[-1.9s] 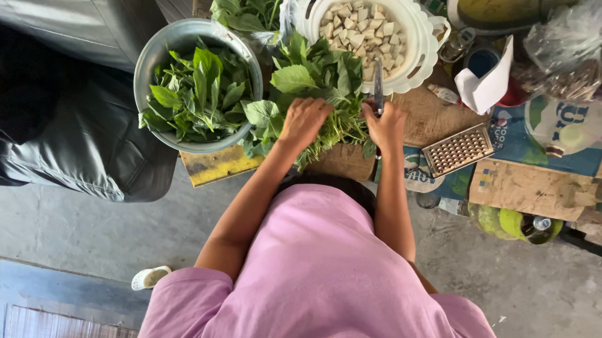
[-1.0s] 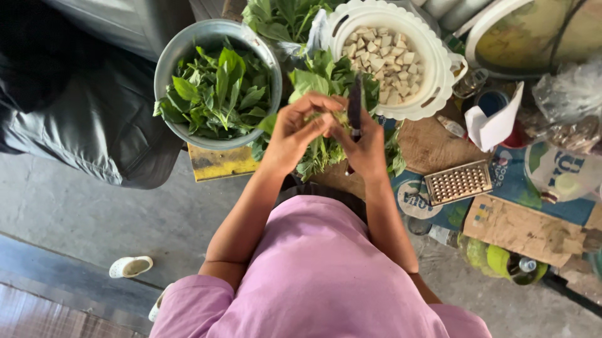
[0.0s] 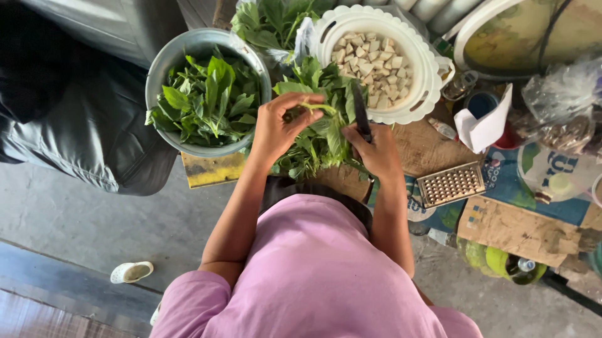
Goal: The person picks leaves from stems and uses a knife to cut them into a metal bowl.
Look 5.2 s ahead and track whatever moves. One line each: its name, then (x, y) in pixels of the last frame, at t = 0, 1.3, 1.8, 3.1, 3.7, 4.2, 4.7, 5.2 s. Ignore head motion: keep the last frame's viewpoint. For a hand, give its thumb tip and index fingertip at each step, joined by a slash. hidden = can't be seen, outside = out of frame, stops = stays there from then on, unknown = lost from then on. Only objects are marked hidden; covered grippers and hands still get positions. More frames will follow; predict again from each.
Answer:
small dark-handled knife: (361, 117) (382, 110) hidden (334, 118) (330, 119) (335, 116) (364, 123) (369, 123)
leafy green stem: (329, 117) (356, 122) (348, 124) (350, 109) (343, 106) (335, 113) (336, 117) (327, 139)
left hand: (320, 114)/(320, 98) (321, 121)/(316, 116) (317, 114)/(316, 104) (321, 121)/(315, 114) (323, 128)/(318, 122) (322, 140)/(325, 133) (329, 127)/(322, 116) (337, 132)/(331, 123)
right hand: (345, 131)/(347, 139) (363, 119)/(362, 110) (356, 121)/(359, 114) (336, 128)/(341, 109) (332, 130)/(337, 109) (332, 132)/(340, 117) (351, 128)/(348, 120) (343, 139)/(345, 132)

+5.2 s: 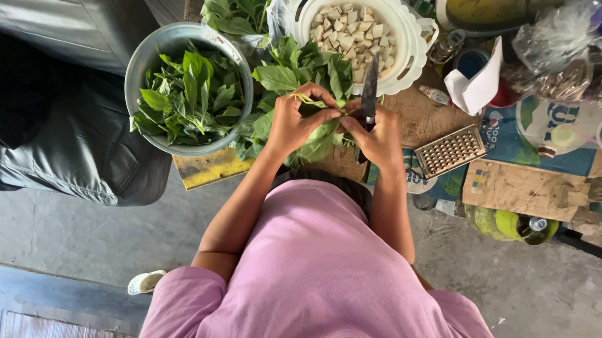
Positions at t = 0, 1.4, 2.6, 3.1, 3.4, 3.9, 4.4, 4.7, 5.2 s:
small dark-handled knife: (369, 99) (397, 95) (298, 86) (250, 97) (238, 88) (241, 75) (253, 90) (253, 91) (282, 108)
leafy green stem: (327, 120) (328, 116) (272, 84) (227, 93) (200, 90) (205, 61) hidden hidden hidden
left hand: (337, 112)/(330, 103) (288, 92)/(304, 70) (272, 102)/(262, 97) (240, 119)/(229, 112) (196, 112)/(185, 112) (121, 82)/(106, 75) (234, 106)/(208, 72) (239, 110)/(216, 76) (236, 107)/(218, 73)
right hand: (343, 118)/(344, 111) (372, 107)/(363, 107) (297, 96)/(290, 70) (255, 104)/(252, 90) (238, 97)/(239, 85) (237, 84)/(244, 57) (246, 100)/(255, 77) (248, 103)/(256, 80) (273, 115)/(282, 98)

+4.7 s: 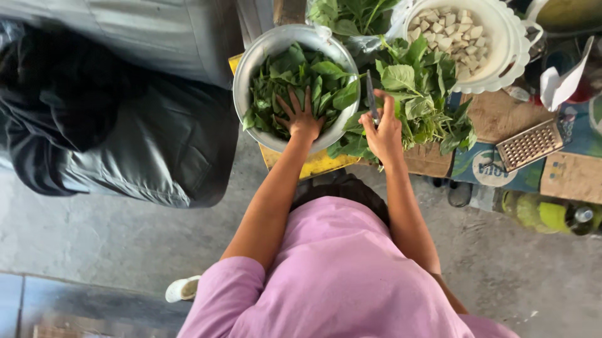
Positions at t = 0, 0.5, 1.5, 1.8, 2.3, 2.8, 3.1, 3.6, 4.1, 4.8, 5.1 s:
small dark-handled knife: (373, 103) (400, 121) (496, 117) (496, 114) (495, 109) (491, 118) (498, 107) (501, 107) (474, 117) (462, 116) (508, 117)
leafy stem with large leaves: hidden hidden hidden hidden hidden hidden hidden hidden (448, 103) (469, 91) (500, 95)
left hand: (326, 120)/(307, 86) (337, 118)/(325, 84) (438, 76)/(433, 73) (433, 87)/(428, 91) (457, 96)/(449, 95) (469, 112)/(455, 98) (471, 123)/(461, 107) (451, 119)/(456, 109) (424, 139)/(429, 138) (477, 100)/(474, 98) (487, 79)/(482, 74)
right hand: (365, 115)/(377, 92) (389, 127)/(400, 110) (484, 124)/(490, 114) (451, 120)/(459, 108) (481, 116)/(480, 112) (475, 131)/(479, 121) (476, 120)/(481, 114) (487, 121)/(494, 116) (466, 131)/(470, 127) (454, 129)/(459, 120) (500, 112)/(495, 111)

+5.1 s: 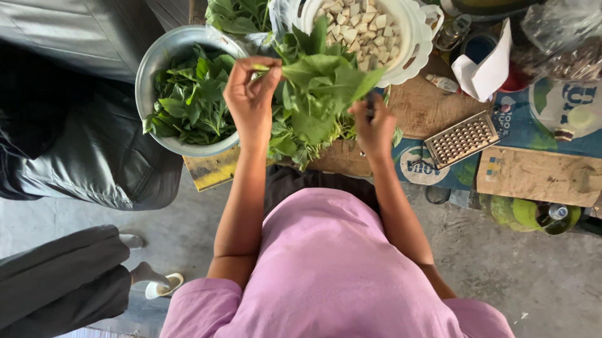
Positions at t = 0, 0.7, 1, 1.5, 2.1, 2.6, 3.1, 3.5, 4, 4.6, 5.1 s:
small dark-handled knife: (370, 105) (361, 103) (361, 101) (357, 103) (363, 86) (350, 91) (346, 90) (358, 87) (388, 91) (359, 94) (338, 96)
leafy stem with large leaves: (322, 84) (325, 81) (325, 83) (328, 95) (336, 72) (335, 77) (334, 72) (326, 75) (335, 74) (339, 79) (328, 85)
left hand: (276, 70)/(270, 64) (315, 90)/(304, 88) (317, 93)/(316, 93) (305, 87)/(312, 97) (316, 91)/(303, 95) (310, 103)/(315, 94) (308, 99)/(308, 82) (293, 97)/(296, 89) (304, 103)/(298, 79) (310, 106)/(301, 86) (316, 116)/(311, 92)
right hand: (359, 100)/(358, 100) (345, 110)/(353, 93) (342, 110)/(351, 91) (347, 111)/(347, 104) (350, 90)/(353, 84) (338, 105)/(341, 93) (338, 102)/(346, 77) (343, 101)/(352, 89) (367, 99)/(368, 96) (338, 114)/(339, 92) (336, 111)/(344, 92)

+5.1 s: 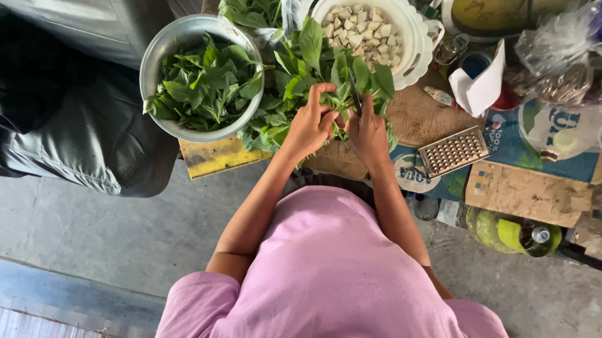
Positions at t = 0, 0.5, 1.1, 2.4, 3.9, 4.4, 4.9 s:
small dark-handled knife: (356, 98) (359, 100) (366, 103) (413, 105) (371, 86) (235, 122) (220, 92)
leafy stem with large leaves: (346, 86) (350, 92) (343, 96) (363, 103) (213, 79) (106, 119) (41, 65)
left hand: (334, 113)/(333, 90) (342, 122)/(342, 94) (328, 103)/(330, 105) (345, 106)/(348, 107) (238, 106)/(251, 102) (139, 128)/(147, 122) (89, 77)/(105, 73)
right hand: (352, 112)/(361, 95) (353, 119)/(365, 102) (355, 111)/(361, 103) (376, 110)/(380, 106) (350, 100)/(350, 95) (225, 137)/(225, 130) (202, 101)/(206, 95)

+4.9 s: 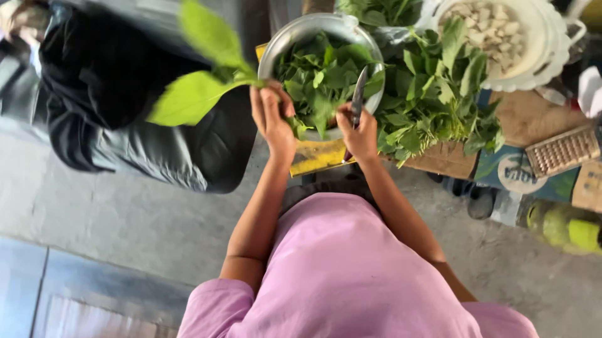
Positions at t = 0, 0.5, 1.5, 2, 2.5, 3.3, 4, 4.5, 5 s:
small dark-handled knife: (357, 105) (373, 103) (355, 116) (351, 112) (346, 115) (336, 146) (341, 115) (356, 117) (336, 116)
leafy stem with large leaves: (226, 80) (329, 73) (330, 94) (330, 91) (328, 87) (336, 98) (282, 97) (247, 95) (283, 102)
left hand: (266, 92)/(277, 87) (314, 102)/(317, 97) (315, 130)/(316, 124) (318, 133)/(321, 126) (314, 124)/(316, 120) (316, 119)/(311, 113) (300, 102)/(298, 103) (267, 95)/(266, 95) (306, 107)/(302, 105)
right hand: (338, 114)/(340, 107) (352, 105)/(353, 99) (333, 120)/(335, 120) (331, 120)/(332, 122) (329, 119)/(330, 120) (326, 117)/(326, 121) (321, 122)/(324, 125) (336, 119)/(337, 122) (316, 128)/(321, 120)

